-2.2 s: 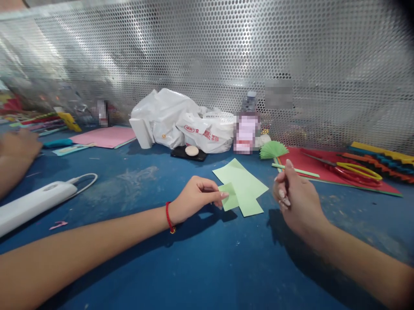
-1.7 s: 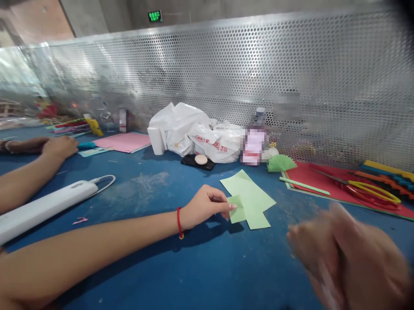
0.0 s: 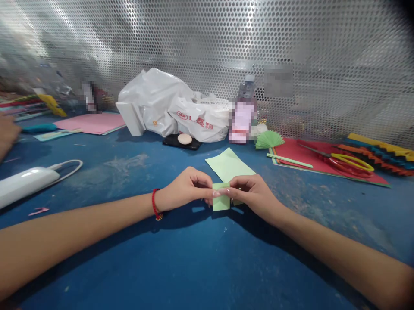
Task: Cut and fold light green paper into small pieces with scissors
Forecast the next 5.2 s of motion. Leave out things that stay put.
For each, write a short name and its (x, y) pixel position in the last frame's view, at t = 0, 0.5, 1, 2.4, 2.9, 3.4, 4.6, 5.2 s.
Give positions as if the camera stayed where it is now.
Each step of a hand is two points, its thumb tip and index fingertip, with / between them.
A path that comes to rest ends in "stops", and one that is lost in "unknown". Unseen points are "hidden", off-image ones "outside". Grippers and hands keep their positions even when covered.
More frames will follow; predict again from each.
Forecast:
small light green paper square: (221, 196) (221, 198) (220, 195) (220, 189) (220, 190) (216, 206) (220, 206) (220, 209)
left hand: (222, 195)/(215, 201) (223, 199)/(215, 202) (222, 199)/(215, 199) (219, 188)/(215, 195) (223, 191)/(215, 197) (222, 200)/(214, 205) (221, 197)/(215, 207) (218, 200)/(201, 214)
right hand: (221, 190)/(228, 197) (222, 189)/(230, 199) (221, 187)/(228, 198) (222, 193)/(224, 196) (223, 189)/(227, 196) (218, 201)/(221, 207) (219, 206)/(225, 207) (223, 194)/(232, 205)

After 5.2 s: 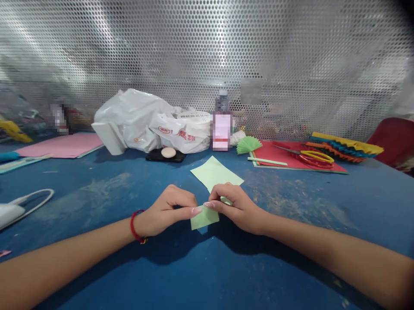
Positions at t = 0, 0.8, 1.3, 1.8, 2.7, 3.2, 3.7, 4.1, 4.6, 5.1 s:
small light green paper square: (204, 217) (201, 216) (203, 227) (206, 198) (198, 215) (192, 196) (200, 202) (203, 198) (203, 202) (203, 203)
left hand: (202, 209)/(187, 225) (205, 210)/(199, 216) (200, 219)/(193, 228) (193, 193)/(183, 209) (203, 199)/(189, 211) (193, 183)/(185, 194) (203, 194)/(190, 204) (202, 193)/(194, 211) (205, 197)/(191, 214) (205, 200)/(191, 217)
right hand: (206, 202)/(215, 211) (205, 211)/(206, 217) (206, 215)/(210, 221) (213, 192)/(218, 197) (207, 209)/(212, 214) (209, 197)/(209, 202) (205, 202)/(207, 205) (205, 201)/(209, 207) (204, 207)/(212, 210) (204, 208)/(212, 212)

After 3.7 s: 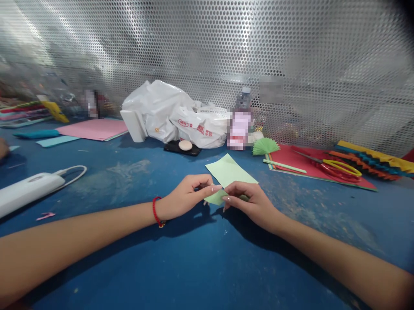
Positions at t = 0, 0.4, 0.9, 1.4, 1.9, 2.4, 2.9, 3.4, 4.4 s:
left hand: (221, 189)/(207, 197) (220, 188)/(210, 204) (222, 192)/(207, 207) (222, 195)/(207, 210) (222, 195)/(207, 210) (222, 196)/(207, 210) (223, 196)/(208, 210) (221, 195)/(213, 206) (221, 195)/(211, 201)
right hand: (223, 197)/(223, 200) (222, 196)/(225, 203) (221, 201)/(227, 206) (221, 202)/(227, 207) (220, 202)/(228, 207) (220, 202)/(228, 208) (220, 200)/(226, 206) (223, 194)/(224, 200) (223, 199)/(229, 203)

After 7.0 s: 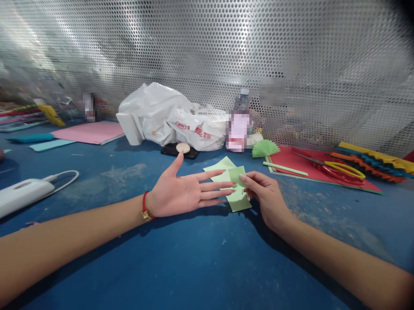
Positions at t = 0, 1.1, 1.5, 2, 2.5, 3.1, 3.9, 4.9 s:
small light green paper square: (238, 178) (239, 178) (234, 180) (233, 186) (223, 193) (220, 196) (207, 261) (204, 259)
left hand: (188, 152)/(225, 172) (187, 151)/(223, 166) (187, 151)/(223, 165) (190, 153)/(222, 164) (217, 192)/(221, 178) (218, 191)/(214, 196) (185, 263)/(188, 270) (178, 261)/(186, 282)
right hand: (241, 176)/(241, 184) (242, 176)/(243, 184) (235, 182)/(235, 186) (235, 184)/(235, 188) (227, 194)/(227, 199) (223, 199)/(223, 199) (219, 280)/(225, 289) (212, 250)/(215, 258)

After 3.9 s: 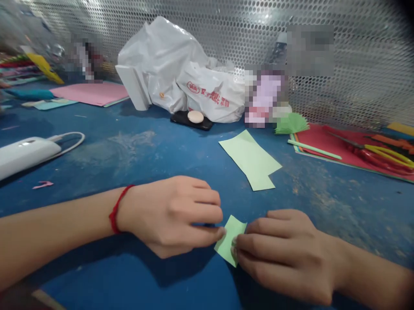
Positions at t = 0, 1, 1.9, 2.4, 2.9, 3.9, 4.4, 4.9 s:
left hand: (207, 238)/(209, 245) (199, 237)/(209, 257) (195, 296)/(233, 248) (185, 307)/(235, 245) unknown
right hand: (249, 263)/(251, 268) (235, 228)/(237, 235) stops

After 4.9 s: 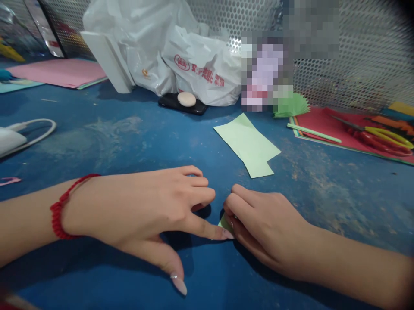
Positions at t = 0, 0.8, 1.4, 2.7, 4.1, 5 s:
small light green paper square: (225, 224) (225, 225) (236, 216) (234, 206) (231, 198) (225, 273)
left hand: (182, 287)/(230, 240) (184, 290)/(225, 242) (209, 206)/(239, 200) (233, 200)/(227, 198) (239, 211)/(241, 184) (242, 266)/(221, 266)
right hand: (231, 221)/(233, 225) (231, 220)/(233, 225) (246, 209)/(249, 211) (243, 214)/(232, 192) (250, 201)/(238, 199) (230, 261)/(239, 265)

